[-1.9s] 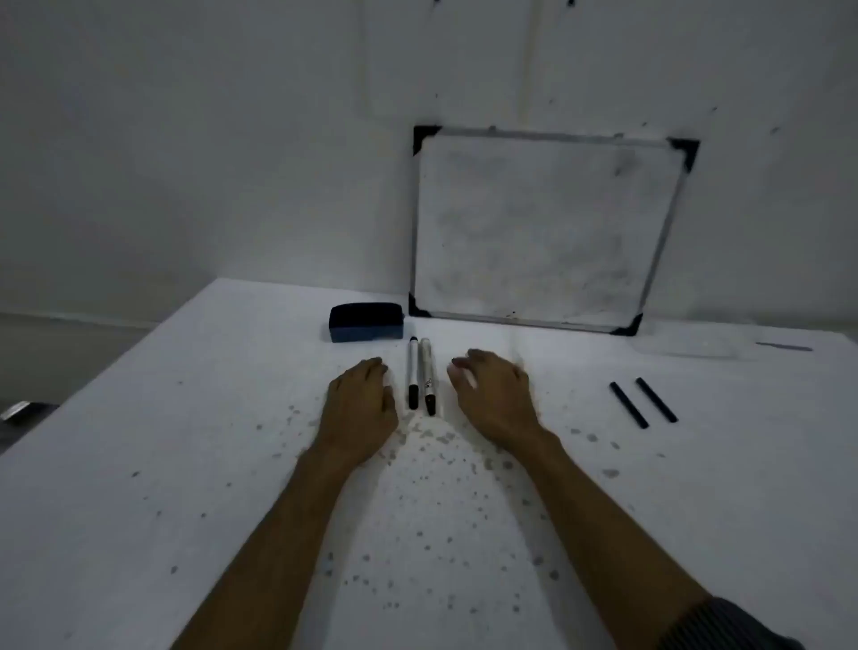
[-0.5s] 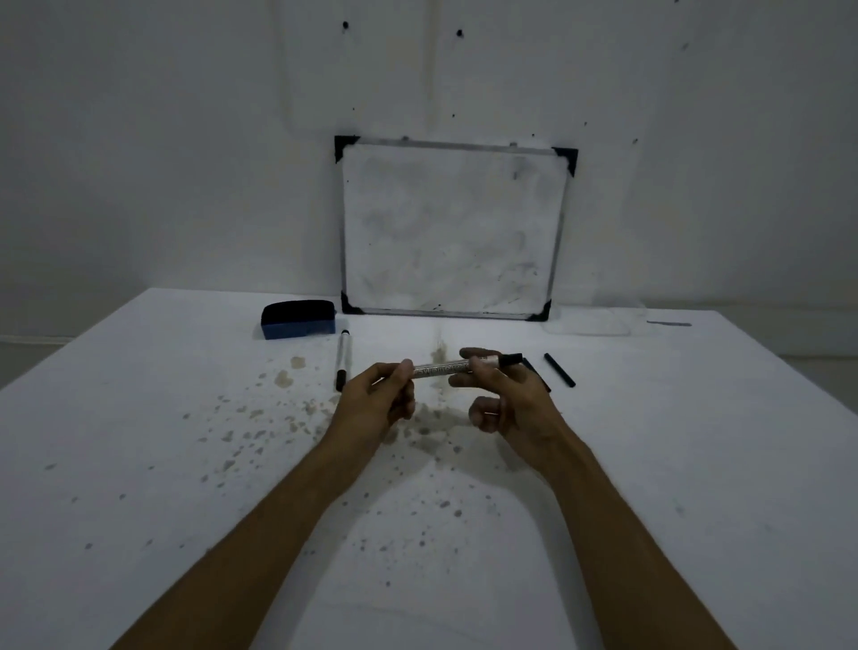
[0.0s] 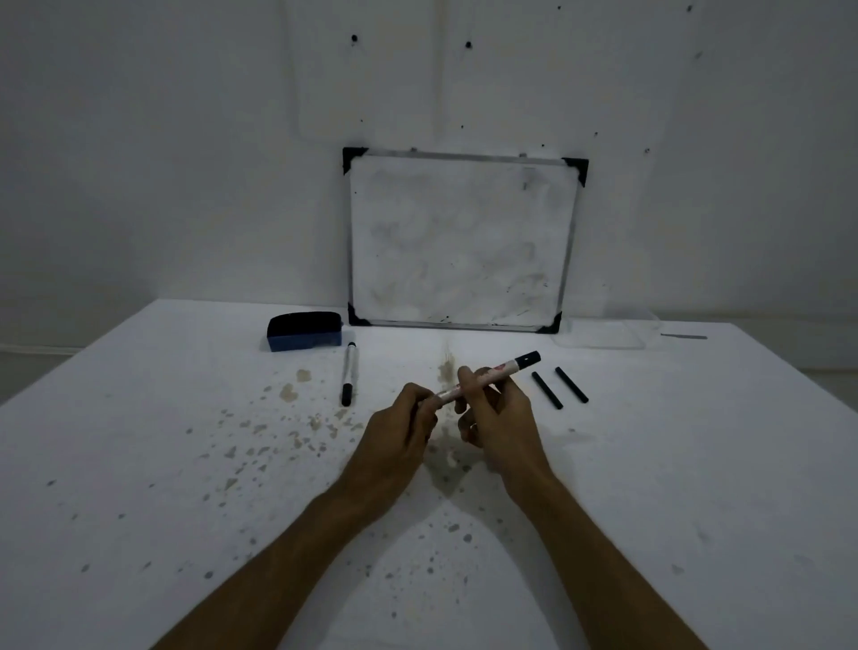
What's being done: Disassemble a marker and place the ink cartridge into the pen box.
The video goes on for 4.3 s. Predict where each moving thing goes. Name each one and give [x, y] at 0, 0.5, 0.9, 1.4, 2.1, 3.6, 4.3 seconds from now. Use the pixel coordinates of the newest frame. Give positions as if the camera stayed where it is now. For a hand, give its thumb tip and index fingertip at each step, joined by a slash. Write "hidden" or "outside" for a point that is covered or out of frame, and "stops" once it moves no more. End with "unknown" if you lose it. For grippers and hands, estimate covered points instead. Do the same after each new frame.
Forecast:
white marker with black cap: [483, 381] [474, 385] [478, 387] [499, 390] [462, 384] [471, 412] [459, 456]
dark grey ink cartridge: hidden hidden hidden hidden hidden [431, 408] [622, 293]
left hand: [434, 399]/[441, 409] [418, 381]/[423, 431] [424, 389]/[423, 432] [399, 397]/[387, 412] [417, 397]/[461, 406] [434, 410]/[438, 395] [625, 291]/[615, 291]
right hand: [466, 369]/[459, 390] [452, 379]/[442, 400] [454, 378]/[443, 405] [481, 375]/[461, 388] [424, 398]/[429, 404] [471, 416]/[479, 406] [654, 383]/[665, 382]

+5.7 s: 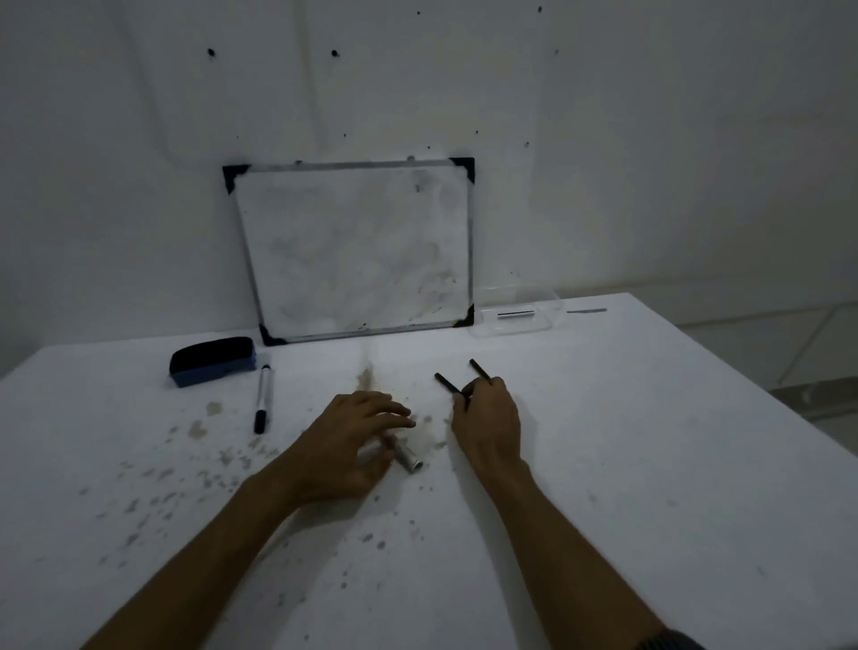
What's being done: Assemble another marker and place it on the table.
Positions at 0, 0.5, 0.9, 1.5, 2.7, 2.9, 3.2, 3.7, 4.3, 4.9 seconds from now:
white marker with black cap: [401, 450] [388, 396] [348, 435] [363, 431] [279, 410] [326, 425] [339, 430] [331, 426] [315, 435] [343, 402]
black ink cartridge: [452, 387] [445, 363] [420, 381] [404, 394] hidden hidden hidden hidden hidden hidden
white marker end plug: hidden hidden hidden hidden hidden [364, 407] [360, 399] [347, 397] [334, 402] [328, 355]
left hand: [393, 452]/[412, 424] [393, 382]/[401, 382] [350, 426]/[363, 409] [359, 430]/[369, 412] [278, 400]/[294, 409] [329, 416]/[338, 405] [347, 429]/[352, 405] [331, 417]/[345, 429] [320, 418]/[343, 427] [339, 369]/[353, 373]
right hand: [459, 391]/[465, 399] [447, 378]/[442, 381] [424, 378]/[412, 378] [412, 379]/[416, 375] [324, 418]/[322, 409] [382, 391]/[375, 392] [376, 390]/[366, 399] [367, 390]/[360, 382] [355, 400]/[347, 393] [354, 406]/[359, 403]

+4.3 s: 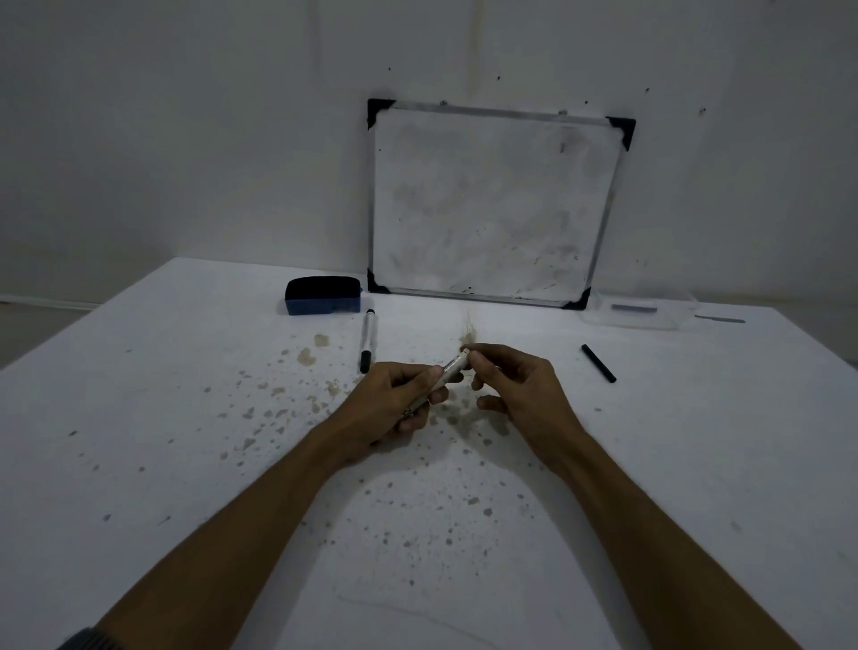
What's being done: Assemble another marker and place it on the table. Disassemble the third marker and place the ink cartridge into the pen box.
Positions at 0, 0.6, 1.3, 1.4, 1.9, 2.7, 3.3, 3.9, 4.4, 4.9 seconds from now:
white marker with black cap: [436, 383] [470, 356] [530, 321] [529, 321] stops
white marker with black ends: [367, 340] [367, 340] [367, 340] [367, 340] [367, 340] [442, 334] [478, 345] [481, 346] [497, 363] [499, 362]
black marker end plug: [370, 311] [370, 311] [370, 311] [370, 311] [370, 311] [464, 294] [460, 305] hidden hidden hidden
white marker end plug: [465, 352] [460, 305] [525, 301] stops
left hand: [437, 369]/[456, 383] [460, 323]/[470, 331] [472, 379]/[472, 351] [473, 379]/[472, 351] [440, 343]/[435, 332] [427, 352]/[426, 357] [441, 336]/[441, 334] [428, 345]/[431, 350] [454, 365]/[450, 388] [465, 371]/[459, 388]
right hand: [477, 357]/[466, 349] [473, 364]/[474, 363] [527, 336]/[534, 350] [528, 334]/[534, 350] [480, 385]/[498, 373] [476, 343]/[471, 349] [487, 343]/[476, 341] [493, 345]/[482, 341] [471, 348]/[458, 372] [477, 345]/[463, 375]

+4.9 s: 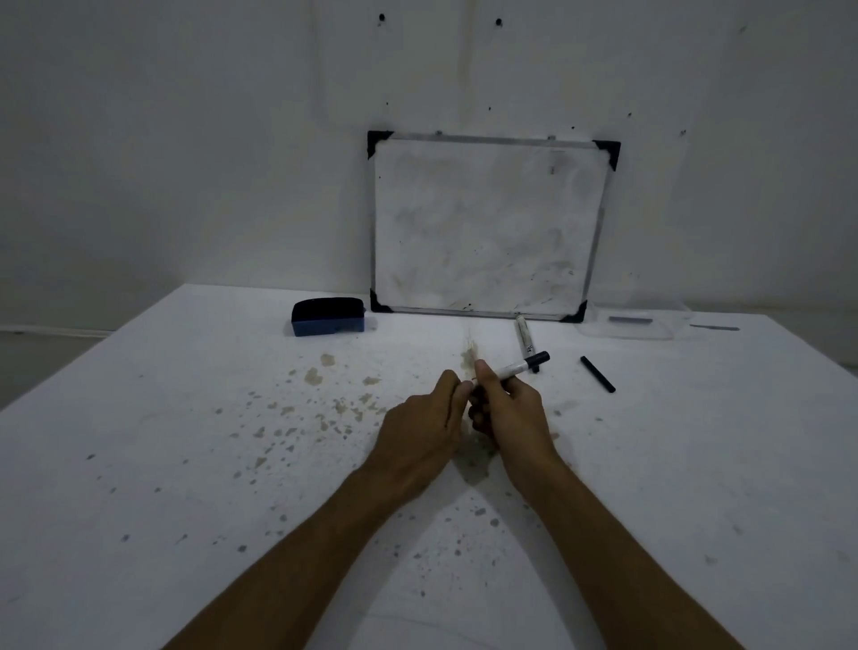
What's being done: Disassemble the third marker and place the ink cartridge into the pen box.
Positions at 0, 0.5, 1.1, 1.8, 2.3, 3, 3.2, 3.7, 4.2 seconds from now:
white marker with black ends: [500, 375] [493, 362] [491, 375] [521, 376] [524, 359] [451, 380] [493, 357] [533, 346] [475, 390]
black ink cartridge: hidden hidden hidden hidden hidden hidden [430, 400] [445, 381] [432, 369]
left hand: [467, 385]/[462, 401] [450, 366]/[460, 404] [445, 364]/[449, 403] [383, 380]/[367, 378] [432, 370]/[470, 378] [427, 379]/[467, 381] [434, 376]/[463, 381] [442, 376]/[454, 383] [425, 368]/[427, 368]
right hand: [478, 359]/[466, 389] [461, 367]/[449, 379] [461, 368]/[446, 387] [499, 364]/[489, 372] [501, 352]/[487, 367] [424, 393]/[436, 389] [460, 363]/[461, 364] [508, 340]/[495, 356] [485, 387]/[484, 392]

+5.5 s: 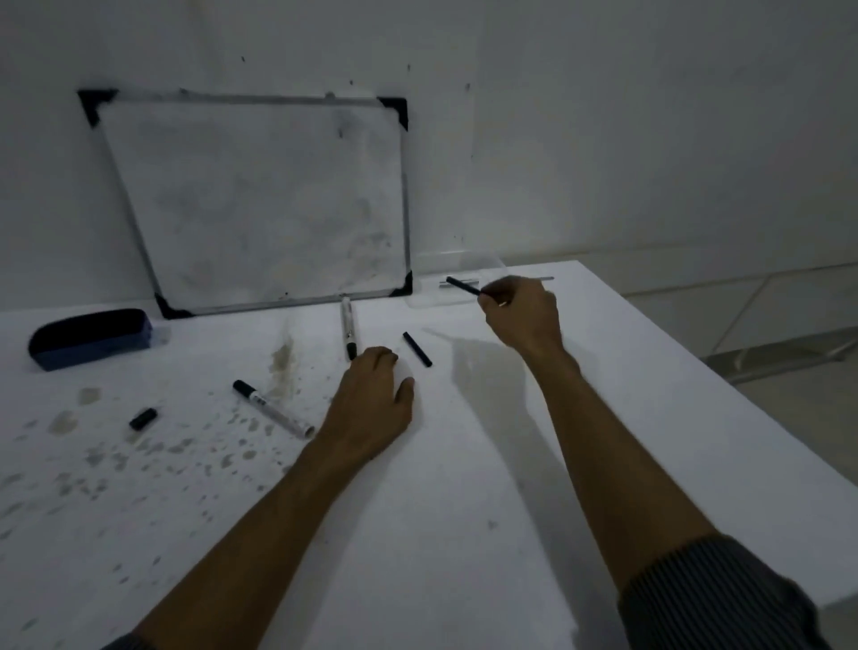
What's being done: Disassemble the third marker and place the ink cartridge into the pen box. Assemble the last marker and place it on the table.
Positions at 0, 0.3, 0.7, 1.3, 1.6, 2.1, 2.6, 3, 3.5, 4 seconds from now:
white marker with black ends: [273, 409] [273, 409] [273, 409] [273, 409] [284, 418] [301, 413] [323, 399] [312, 391] [250, 395] [256, 397]
black ink cartridge: [417, 350] [417, 350] [417, 350] [417, 350] [417, 350] [417, 350] [418, 350] [409, 337] [330, 347] [333, 363]
black ink cartridge: [468, 288] [449, 266] [440, 276] stops
left hand: [404, 381]/[389, 359] [406, 381]/[389, 358] [406, 379]/[390, 356] [356, 344]/[350, 323] [241, 415]/[243, 379] [300, 457]/[296, 388] [328, 392]/[336, 390] [312, 379]/[324, 374] [257, 402]/[260, 377] [259, 401]/[263, 378]
right hand: [482, 298]/[484, 294] [468, 271]/[463, 265] [462, 274]/[467, 272] [420, 340]/[411, 339] [290, 425]/[320, 405] [310, 422]/[319, 410] [421, 361]/[432, 351] [413, 348]/[418, 348] [326, 349]/[320, 358] [336, 354]/[342, 350]

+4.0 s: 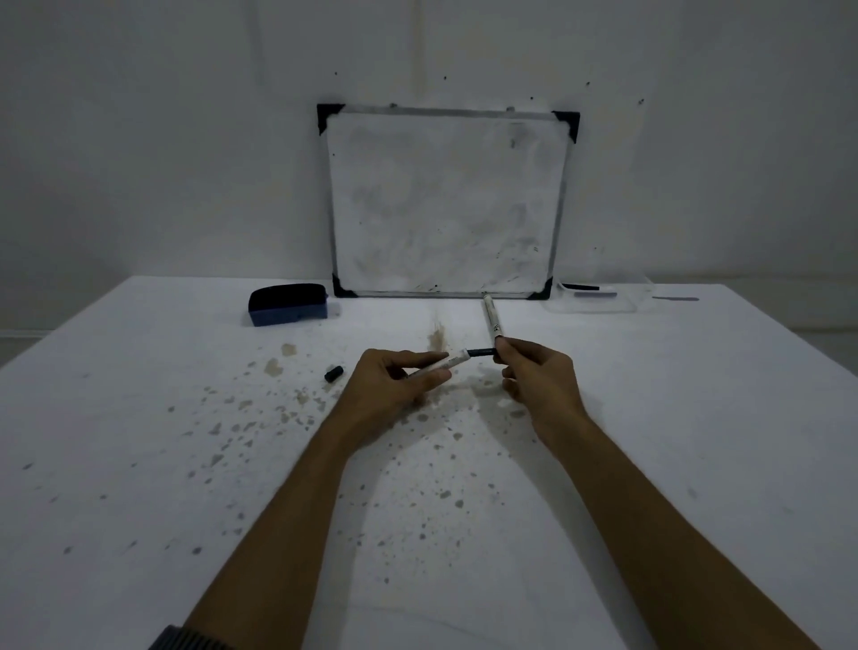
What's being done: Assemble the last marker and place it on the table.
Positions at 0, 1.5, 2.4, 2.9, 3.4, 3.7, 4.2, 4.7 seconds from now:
white marker with black ends: [429, 369] [272, 367] [421, 364] [429, 379] [423, 377] [422, 378] [426, 365] [495, 345]
black marker end plug: [334, 374] [344, 374] [481, 342] [472, 357] [453, 352] [450, 359] [425, 313] [494, 292]
left hand: [446, 369]/[445, 351] [278, 350]/[285, 358] [427, 357]/[427, 349] [442, 376]/[440, 360] [421, 363]/[432, 388] [419, 365]/[433, 374] [423, 347]/[428, 345] [473, 327]/[472, 329]
right hand: [503, 340]/[503, 339] [330, 381]/[336, 375] [490, 335]/[476, 332] [477, 346]/[463, 348] [462, 352]/[454, 340] [456, 358]/[449, 346] [446, 352]/[456, 349] [497, 359]/[495, 365]

